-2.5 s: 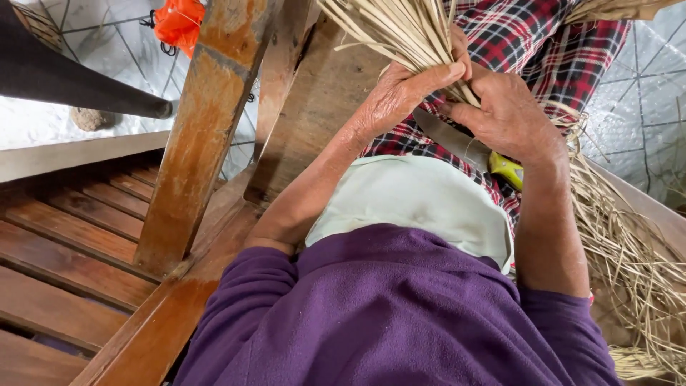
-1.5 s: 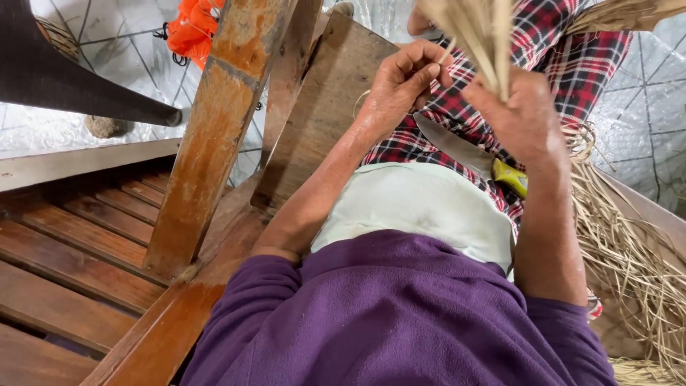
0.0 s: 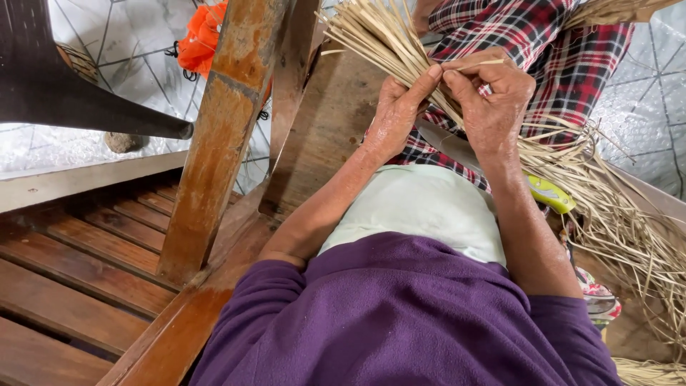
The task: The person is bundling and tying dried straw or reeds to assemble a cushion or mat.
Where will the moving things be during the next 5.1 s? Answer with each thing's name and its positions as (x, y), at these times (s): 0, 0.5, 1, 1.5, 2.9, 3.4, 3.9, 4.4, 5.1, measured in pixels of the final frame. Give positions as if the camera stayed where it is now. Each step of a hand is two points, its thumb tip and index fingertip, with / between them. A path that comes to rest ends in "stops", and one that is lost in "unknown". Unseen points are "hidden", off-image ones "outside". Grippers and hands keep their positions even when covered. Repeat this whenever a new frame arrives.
bundle of thin straw strips: (456, 105) (480, 112) (489, 126) (491, 126) (491, 128) (504, 130) (543, 133) (534, 136) (535, 137)
single thin straw strand: (477, 63) (426, 134) (414, 144) (438, 86) (448, 99) (460, 70) (458, 80) (453, 60) (449, 83)
left hand: (438, 68)/(417, 98) (436, 66)/(453, 78) (443, 86)/(447, 78) (436, 94)/(442, 69) (421, 86)/(451, 94) (440, 75)/(436, 78) (448, 115)/(436, 119) (468, 3)/(451, 20) unknown
right hand: (445, 65)/(444, 68) (418, 111)/(420, 109) (413, 122)/(405, 121) (414, 120)/(412, 120) (440, 90)/(429, 88) (460, 56)/(459, 62) (481, 40)/(484, 60) (466, 66)/(464, 75) (464, 78)/(463, 85)

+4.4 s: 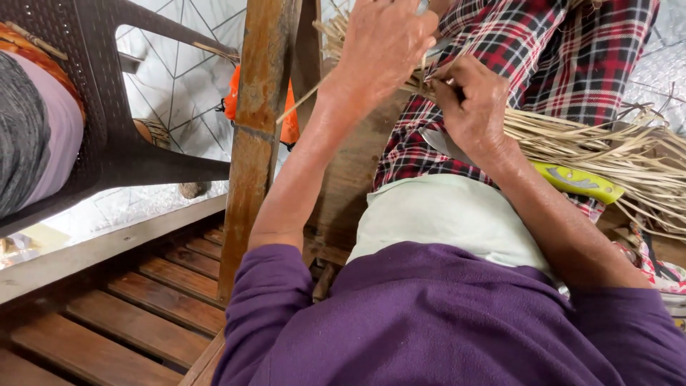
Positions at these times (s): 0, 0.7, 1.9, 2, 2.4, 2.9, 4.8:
bundle of thin straw strips: (520, 129) (522, 130) (528, 132) (528, 131) (523, 131) (524, 131) (528, 140)
single thin straw strand: (422, 75) (425, 95) (462, 63) (469, 60) (434, 90) (445, 95) (445, 88)
right hand: (438, 77)/(438, 86) (440, 88)/(438, 95) (438, 81)/(440, 83) (441, 83)/(441, 89) (435, 92)/(439, 97) (435, 93)/(435, 103) (434, 102)/(431, 102)

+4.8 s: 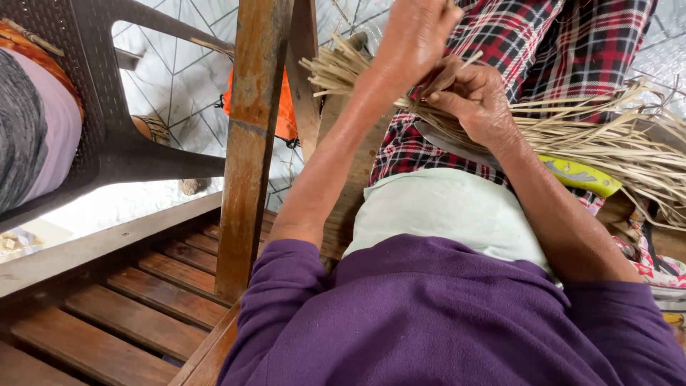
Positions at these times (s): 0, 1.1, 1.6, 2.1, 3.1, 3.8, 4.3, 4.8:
bundle of thin straw strips: (523, 131) (528, 128) (525, 126) (492, 120) (538, 128) (496, 122) (536, 128) (536, 128)
single thin straw strand: (439, 79) (440, 71) (438, 76) (427, 72) (425, 97) (412, 80) (414, 85) (411, 88)
left hand: (467, 17)/(459, 21) (427, 82)/(426, 87) (434, 82)/(427, 87) (429, 88)/(423, 93) (419, 89)/(419, 81) (418, 78)/(413, 100) (409, 77)/(408, 94) (403, 88)/(384, 53)
right hand: (428, 93)/(425, 93) (441, 68)/(445, 74) (451, 68)/(459, 84) (451, 61)/(437, 58) (410, 82)/(420, 89) (422, 78)/(418, 80) (416, 87)/(420, 86) (415, 85)/(410, 81)

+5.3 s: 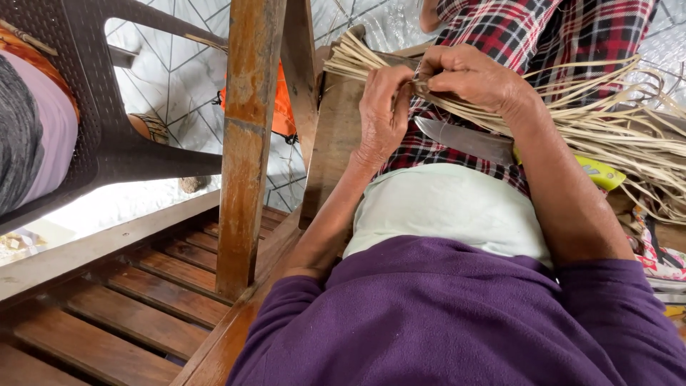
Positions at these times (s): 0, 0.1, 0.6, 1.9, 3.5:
bundle of thin straw strips: (498, 122) (499, 123) (491, 121) (476, 109) (552, 66)
single thin straw strand: (419, 86) (423, 84) (423, 81) (414, 90) (373, 5)
left hand: (405, 86)/(411, 76) (412, 90)/(417, 80) (427, 88)/(416, 92) (405, 123)/(397, 130) outside
right hand: (425, 82)/(425, 89) (429, 79)/(439, 86) (428, 72)/(428, 83) (439, 25)/(436, 30) (549, 84)/(564, 71)

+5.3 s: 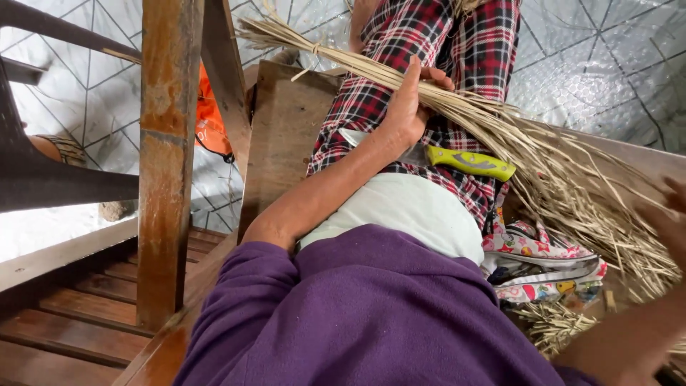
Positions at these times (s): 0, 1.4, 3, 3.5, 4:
bundle of thin straw strips: (456, 107) (428, 104) stops
single thin straw strand: (315, 51) (318, 72) stops
bunch of wide dried leaves: hidden outside outside (455, 3) outside
left hand: (416, 61)/(439, 76) (483, 34)/outside outside (466, 10)/outside outside
right hand: (635, 204)/(666, 176) outside unknown

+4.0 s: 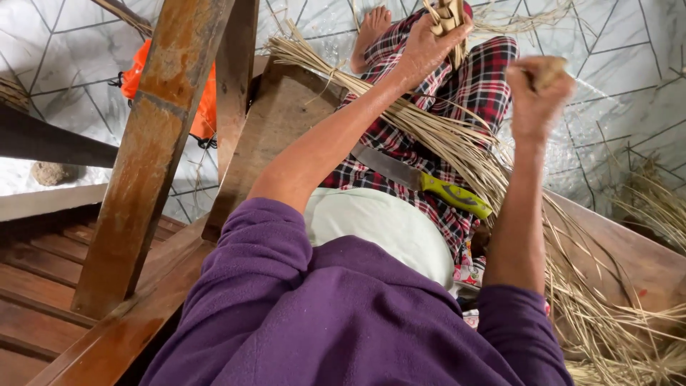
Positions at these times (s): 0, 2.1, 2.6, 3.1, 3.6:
bunch of wide dried leaves: (450, 21) (473, 41) (477, 43) (496, 43) (539, 52)
long dried leaf strip: hidden hidden (425, 36) (412, 30) outside
left hand: (468, 28)/(469, 29) (419, 8)/outside (421, 4)/(429, 12) outside outside
right hand: (513, 68)/(519, 62) (437, 44)/(447, 44) (440, 51)/(448, 45) (459, 48)/(468, 33) (535, 37)/(549, 27)

